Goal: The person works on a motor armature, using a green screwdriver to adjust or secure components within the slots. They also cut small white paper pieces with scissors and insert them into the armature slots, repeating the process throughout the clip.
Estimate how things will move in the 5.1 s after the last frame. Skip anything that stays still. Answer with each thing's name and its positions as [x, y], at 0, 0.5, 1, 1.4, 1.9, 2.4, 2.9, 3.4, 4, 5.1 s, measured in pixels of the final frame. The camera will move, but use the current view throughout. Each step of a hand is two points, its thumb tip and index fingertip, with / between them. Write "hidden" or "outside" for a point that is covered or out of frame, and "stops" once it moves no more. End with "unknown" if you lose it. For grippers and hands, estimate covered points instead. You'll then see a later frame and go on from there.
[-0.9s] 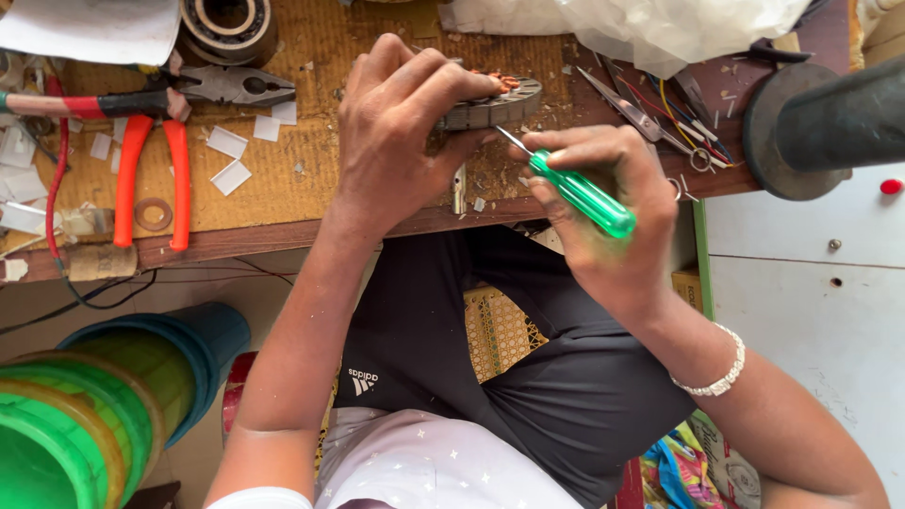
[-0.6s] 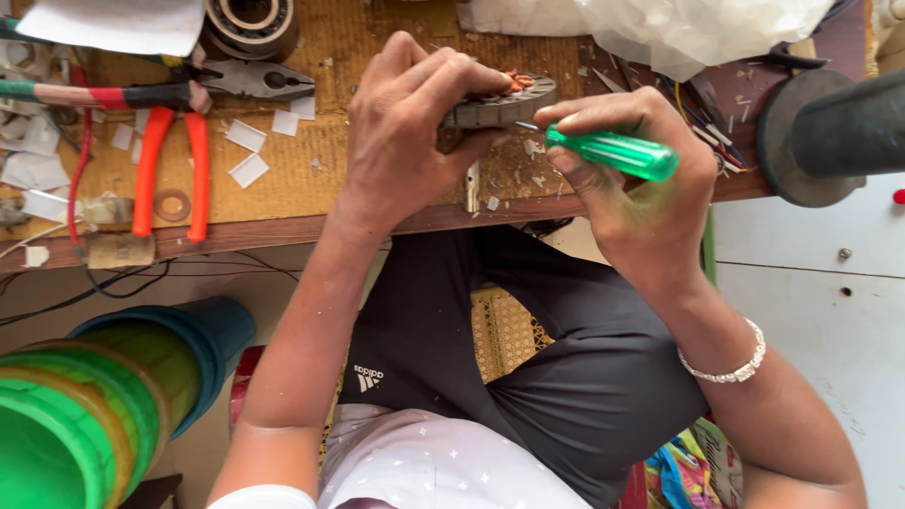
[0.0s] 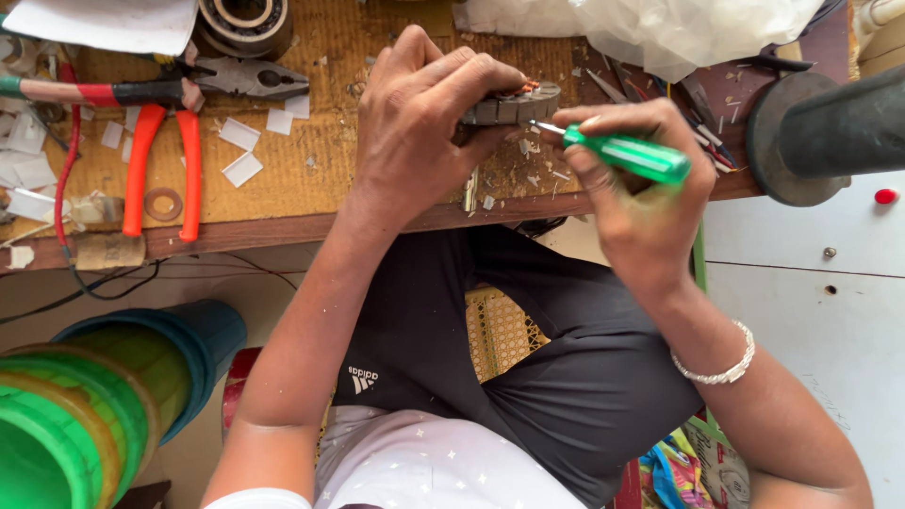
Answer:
green screwdriver: [615, 150] [667, 143] [684, 157] [644, 170] [620, 171] [590, 182] [572, 188] [556, 205] [699, 162] [585, 202]
motor armature with copper windings: [502, 103] [495, 88] [459, 67] [481, 101] [486, 97] [478, 104] [484, 99] [472, 107] [505, 80] [496, 110]
left hand: [512, 128]/[511, 84] [491, 119]/[480, 69] [464, 100]/[444, 54] [472, 132]/[467, 81] [472, 138]/[479, 76] [477, 139]/[469, 69] [474, 135]/[478, 88] [467, 143]/[463, 93] [505, 120]/[496, 56] [479, 148]/[481, 100]
right hand: [564, 149]/[587, 137] [625, 153]/[645, 118] [641, 157]/[664, 123] [591, 166]/[616, 143] [579, 172]/[602, 146] [546, 175]/[568, 163] [526, 181]/[537, 157] [526, 187]/[518, 170] [645, 168]/[669, 130] [536, 196]/[554, 175]

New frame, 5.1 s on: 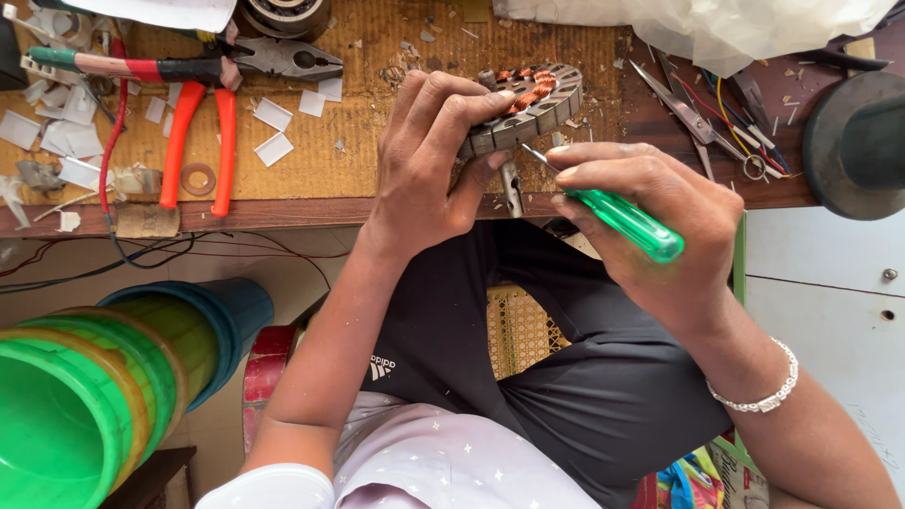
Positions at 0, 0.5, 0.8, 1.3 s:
green screwdriver: [605, 205] [659, 184] [661, 177] [661, 200]
motor armature with copper windings: [519, 109] [519, 103] [519, 101] [544, 110]
left hand: [500, 147]/[504, 98] [495, 145]/[505, 95] [511, 137]/[517, 84] [521, 144]/[533, 96]
right hand: [555, 197]/[574, 176] [604, 171]/[627, 149] [610, 172]/[631, 151] [605, 186]/[622, 171]

